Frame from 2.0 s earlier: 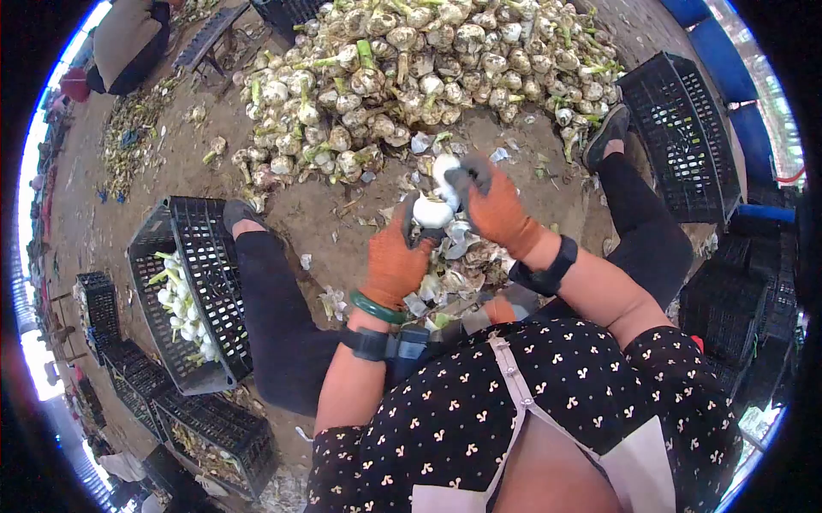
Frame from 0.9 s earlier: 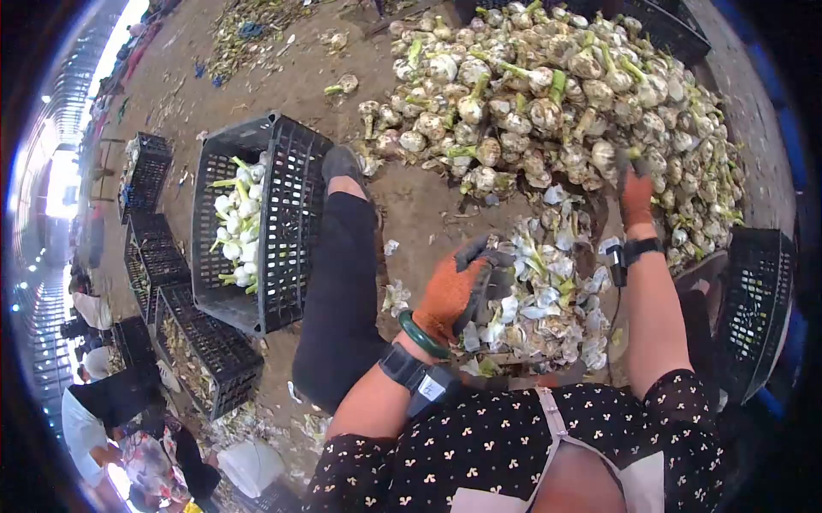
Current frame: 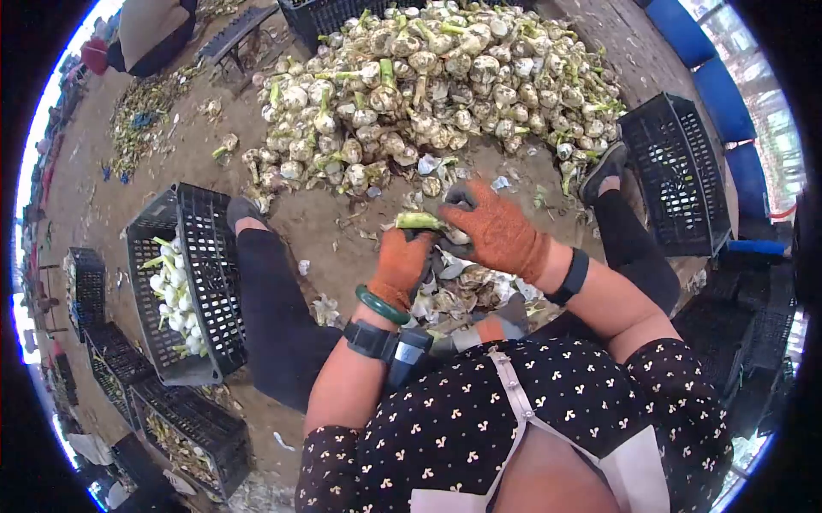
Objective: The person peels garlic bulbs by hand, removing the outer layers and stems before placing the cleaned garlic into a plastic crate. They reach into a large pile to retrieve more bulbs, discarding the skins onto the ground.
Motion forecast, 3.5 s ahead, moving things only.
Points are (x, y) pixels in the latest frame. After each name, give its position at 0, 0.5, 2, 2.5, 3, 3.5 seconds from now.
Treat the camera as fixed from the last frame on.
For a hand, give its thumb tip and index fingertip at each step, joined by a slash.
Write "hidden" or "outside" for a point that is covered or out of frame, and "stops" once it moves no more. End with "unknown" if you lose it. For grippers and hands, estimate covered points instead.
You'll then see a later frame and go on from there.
garlic bulb with thick green stem: (450, 228) (453, 232) (446, 226) (453, 211) (466, 217) (432, 239)
left hand: (430, 236)/(431, 229) (431, 241)/(429, 233) (418, 238)/(412, 222) (411, 213)/(405, 206) (430, 207)/(439, 210) (383, 214)/(377, 196)
right hand: (457, 244)/(445, 208) (456, 249)/(446, 203) (450, 236)/(435, 203) (463, 231)/(443, 204) (455, 229)/(453, 189) (471, 162)/(421, 182)

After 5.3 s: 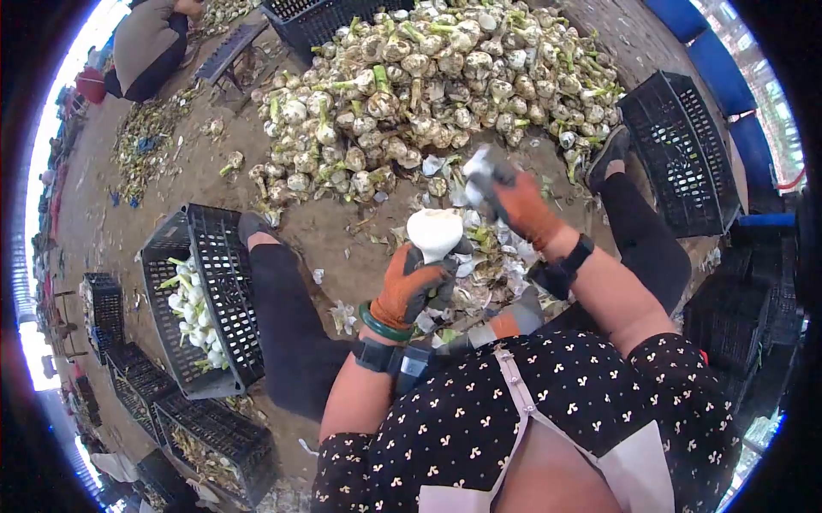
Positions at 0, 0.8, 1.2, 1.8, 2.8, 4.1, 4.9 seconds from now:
garlic bulb with short stem: hidden (352, 158) (400, 171) (473, 191) (477, 213) (482, 202) (480, 223)
left hand: (442, 260)/(448, 239) (391, 261)/(403, 247) (391, 230)/(396, 217) (447, 214)/(462, 219) (455, 220)/(444, 206) (465, 228)/(461, 205) (469, 237)/(464, 212)
right hand: (481, 184)/(479, 179) (364, 182)/(353, 175) (401, 168)/(398, 153) (477, 211)/(478, 168) (486, 201)/(469, 204) (477, 212)/(471, 194) (482, 209)/(476, 209)

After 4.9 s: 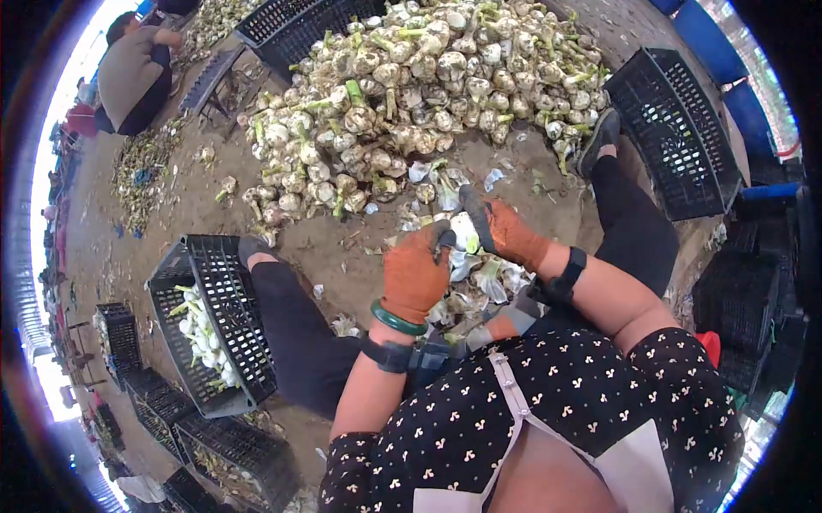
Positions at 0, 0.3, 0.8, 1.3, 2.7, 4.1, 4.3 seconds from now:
garlic bulb with short stem: (464, 231) (464, 254) (452, 225) (435, 225) hidden hidden hidden
garlic bulb with thin stem: hidden hidden hidden hidden (411, 217) (416, 243) (418, 239)
left hand: (448, 249)/(440, 225) (443, 250)/(434, 228) (455, 251)/(439, 225) (422, 257)/(426, 253) (392, 241)/(394, 235) (397, 258)/(399, 247) (394, 250)/(391, 234)
right hand: (468, 214)/(462, 214) (469, 232)/(457, 228) (467, 216)/(460, 198) (466, 216)/(453, 188) (416, 237)/(398, 199) (423, 259)/(408, 231) (428, 207)/(409, 233)

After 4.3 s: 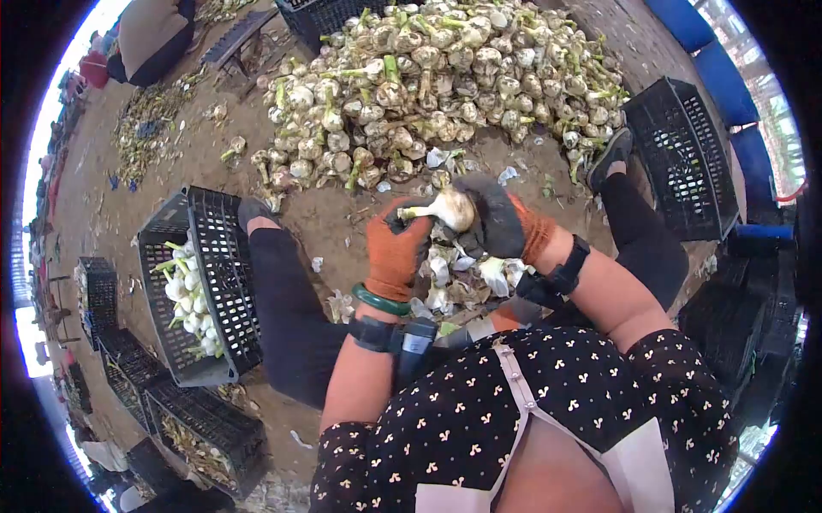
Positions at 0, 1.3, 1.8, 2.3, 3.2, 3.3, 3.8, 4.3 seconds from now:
garlic bulb with thin stem: (452, 209) (466, 252) (436, 205) (427, 206) (434, 211) (437, 209) (414, 212) (435, 217)
left hand: (427, 217)/(425, 201) (425, 219)/(405, 193) (444, 234)/(428, 228) (422, 235)/(408, 219) (434, 242)/(419, 241) (434, 241)/(419, 239) (411, 247)/(408, 235) (429, 250)/(434, 227)
right hand: (468, 179)/(443, 203) (460, 255)/(429, 229) (461, 188)/(452, 183) (471, 177)/(476, 174) (458, 214)/(459, 195) (467, 196)/(471, 176) (475, 180)/(468, 175) (460, 203)/(442, 193)

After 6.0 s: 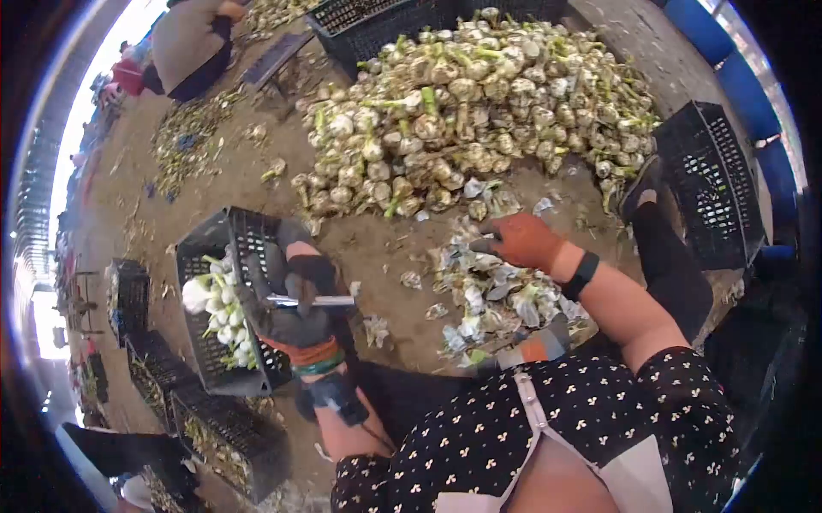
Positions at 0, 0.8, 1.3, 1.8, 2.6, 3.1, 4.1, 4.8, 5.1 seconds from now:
garlic bulb with pale stem: hidden hidden hidden (472, 152) (480, 240) (487, 251) (500, 259) (499, 302) (498, 258)
small metal knife: (312, 301) (421, 288) (393, 271) hidden hidden hidden hidden hidden hidden
left hand: (271, 290)/(288, 258) (409, 242)/(431, 252) (390, 252)/(402, 253) (422, 252)/(427, 253) (457, 253)/(461, 251) (458, 262)/(455, 255) (447, 274)/(431, 258) (476, 279)/(470, 255) (487, 294)/(480, 259)
right hand: (490, 238)/(491, 227) (436, 284)/(426, 254) (503, 236)/(500, 225) (469, 168)/(479, 141) (488, 262)/(471, 233) (495, 270)/(482, 222) (507, 242)/(487, 248) (510, 305)/(491, 280) (502, 271)/(495, 245)

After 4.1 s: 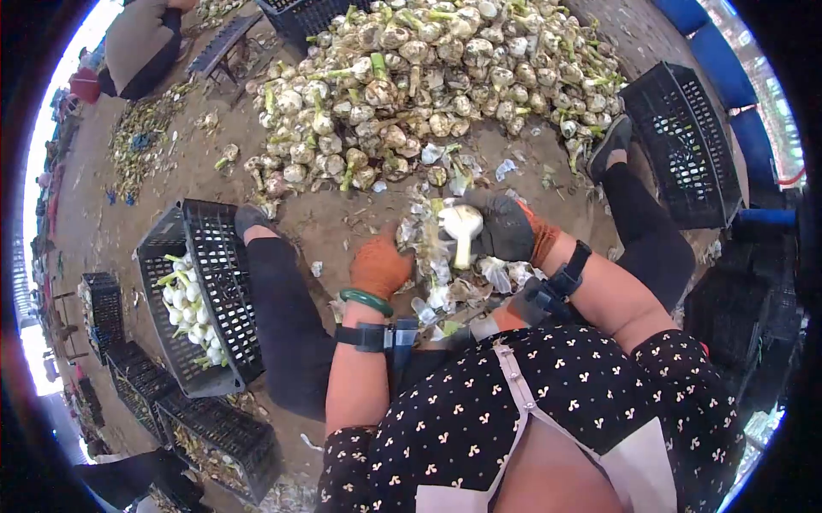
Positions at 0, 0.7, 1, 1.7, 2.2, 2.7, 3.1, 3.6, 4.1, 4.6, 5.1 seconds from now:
garlic bulb with pale stem: (461, 223) (463, 270) (458, 222) (435, 226) (443, 213) (430, 219) (150, 284) hidden hidden hidden hidden
small garlic bulb with dry stem: (437, 176) (437, 176) (437, 176) (437, 176) (437, 176) (437, 176) (437, 176) (432, 170) (466, 190) (458, 220) (453, 211)
small metal knife: hidden hidden hidden (434, 229) (387, 243) (331, 260) (283, 274) hidden hidden hidden hidden
left hand: (406, 244)/(388, 229) (436, 247)/(427, 221) (449, 262)/(440, 225) (446, 255)/(418, 211) (447, 248)/(419, 210) (426, 245)/(431, 226) (234, 265)/(247, 231) (367, 232)/(370, 219) (422, 228)/(424, 214) (437, 230)/(439, 222) (425, 225)/(424, 210)
right hand: (467, 205)/(446, 213) (475, 273)/(453, 247) (463, 236)/(454, 208) (453, 235)/(452, 218) (477, 214)/(480, 196) (488, 195)/(484, 183) (472, 190)/(471, 175) (448, 153)/(438, 158) (465, 200)/(455, 180) (469, 241)/(455, 205) (460, 224)/(447, 194)

